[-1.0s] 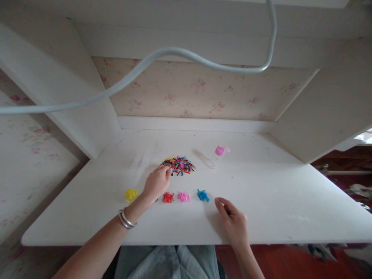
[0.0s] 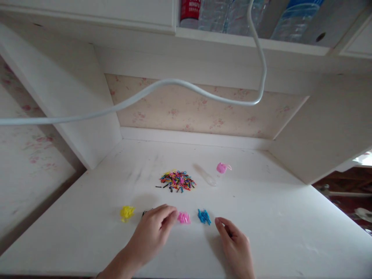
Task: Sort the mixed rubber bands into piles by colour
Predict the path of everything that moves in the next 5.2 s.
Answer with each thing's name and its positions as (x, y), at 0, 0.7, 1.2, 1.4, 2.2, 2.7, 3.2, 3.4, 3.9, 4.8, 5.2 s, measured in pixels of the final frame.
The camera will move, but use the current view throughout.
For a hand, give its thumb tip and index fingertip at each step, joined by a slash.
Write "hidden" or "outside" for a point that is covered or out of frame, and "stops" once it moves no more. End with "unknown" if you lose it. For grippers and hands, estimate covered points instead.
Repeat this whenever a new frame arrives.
blue rubber band: hidden (184, 190) (189, 186) (202, 202) hidden hidden hidden hidden hidden hidden hidden
left hand: (176, 213)/(177, 222) (121, 224)/(121, 253) (123, 225)/(122, 251) (124, 225)/(121, 251) (162, 178)/(162, 179) (160, 176)/(162, 177) (160, 174)/(161, 176) (160, 173)/(160, 175) (166, 175)/(167, 173) (169, 224)/(173, 227) (157, 234)/(159, 247)
right hand: (216, 220)/(214, 223) (184, 191)/(183, 194) (190, 190)/(189, 193) (204, 205)/(204, 205) (216, 217)/(213, 215) (216, 217)/(213, 216) (216, 217)/(213, 215) (216, 217)/(213, 216) (216, 215)/(212, 215) (208, 206)/(205, 208) (194, 177)/(192, 176)

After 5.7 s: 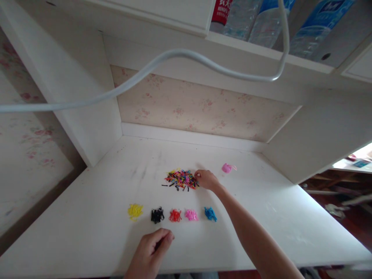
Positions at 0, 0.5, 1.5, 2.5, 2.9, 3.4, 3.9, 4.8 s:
blue rubber band: hidden (190, 168) (195, 168) (214, 217) hidden hidden hidden hidden
blue rubber band: hidden hidden (190, 165) (193, 166) (193, 166) (193, 166) (192, 164) (212, 208)
left hand: (173, 233)/(172, 248) (174, 235)/(172, 249) (172, 235)/(170, 249) (175, 238)/(173, 249) (178, 237)/(176, 249) (191, 194)/(188, 200) (192, 166)/(190, 162) (212, 208)/(211, 209)
right hand: (197, 176)/(195, 176) (192, 172)/(191, 169) (198, 171)/(200, 171) (218, 217)/(214, 218) (224, 223)/(219, 223) (226, 224)/(221, 225) stops

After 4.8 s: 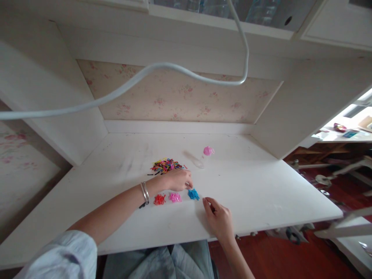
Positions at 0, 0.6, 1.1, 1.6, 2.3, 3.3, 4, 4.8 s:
pink rubber band: hidden hidden hidden hidden (176, 166) (165, 181) (172, 183) (176, 197)
pink rubber band: hidden hidden hidden hidden hidden (161, 183) (161, 196) (165, 207)
left hand: (191, 188)/(192, 190) (155, 196)/(150, 207) (132, 215)/(118, 230) (131, 215)/(118, 230) (132, 214)/(120, 229) (157, 195)/(157, 193) (160, 202)/(163, 200) (162, 214)/(164, 214)
right hand: (205, 200)/(202, 202) (204, 201)/(202, 203) (196, 192)/(195, 195) (171, 167)/(170, 164) (178, 165)/(177, 167) (165, 182)/(165, 186) (175, 185)/(173, 185) (179, 202)/(176, 200)

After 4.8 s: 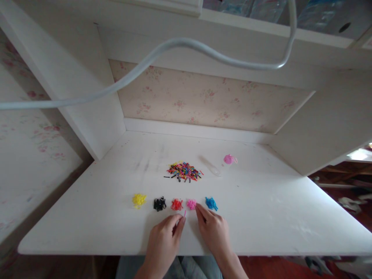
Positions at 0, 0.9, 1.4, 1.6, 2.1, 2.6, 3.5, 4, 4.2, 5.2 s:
pink rubber band: (185, 214) (196, 205) hidden hidden hidden hidden hidden hidden hidden hidden
left hand: (183, 222)/(184, 222) (195, 208)/(194, 210) (161, 212)/(151, 230) (151, 209)/(144, 228) (152, 211)/(143, 230) stops
right hand: (199, 210)/(194, 207) (207, 214)/(202, 213) (204, 214)/(201, 213) (201, 210)/(198, 209) (192, 177)/(193, 177) (190, 173)/(191, 174) (189, 175)/(191, 177) (192, 173)/(193, 176) (194, 173)/(194, 174) (198, 176)/(197, 175)

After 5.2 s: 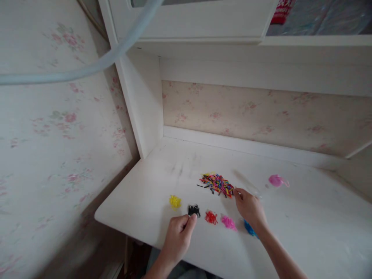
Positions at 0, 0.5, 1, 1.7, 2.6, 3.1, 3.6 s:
right hand: (235, 191)/(233, 191) (227, 194)/(226, 192) (226, 192)/(226, 193) (226, 192)/(224, 192) (220, 186)/(219, 189) (225, 187)/(221, 188) (229, 186)/(226, 189)

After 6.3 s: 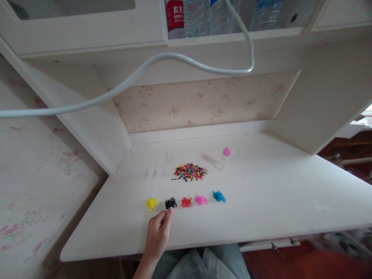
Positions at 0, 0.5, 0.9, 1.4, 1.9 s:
light green rubber band: hidden hidden (256, 269) (219, 260) hidden
left hand: (171, 211)/(164, 227) (171, 211)/(164, 227) (171, 212)/(165, 227) (180, 209)/(173, 224) (178, 207)/(173, 223)

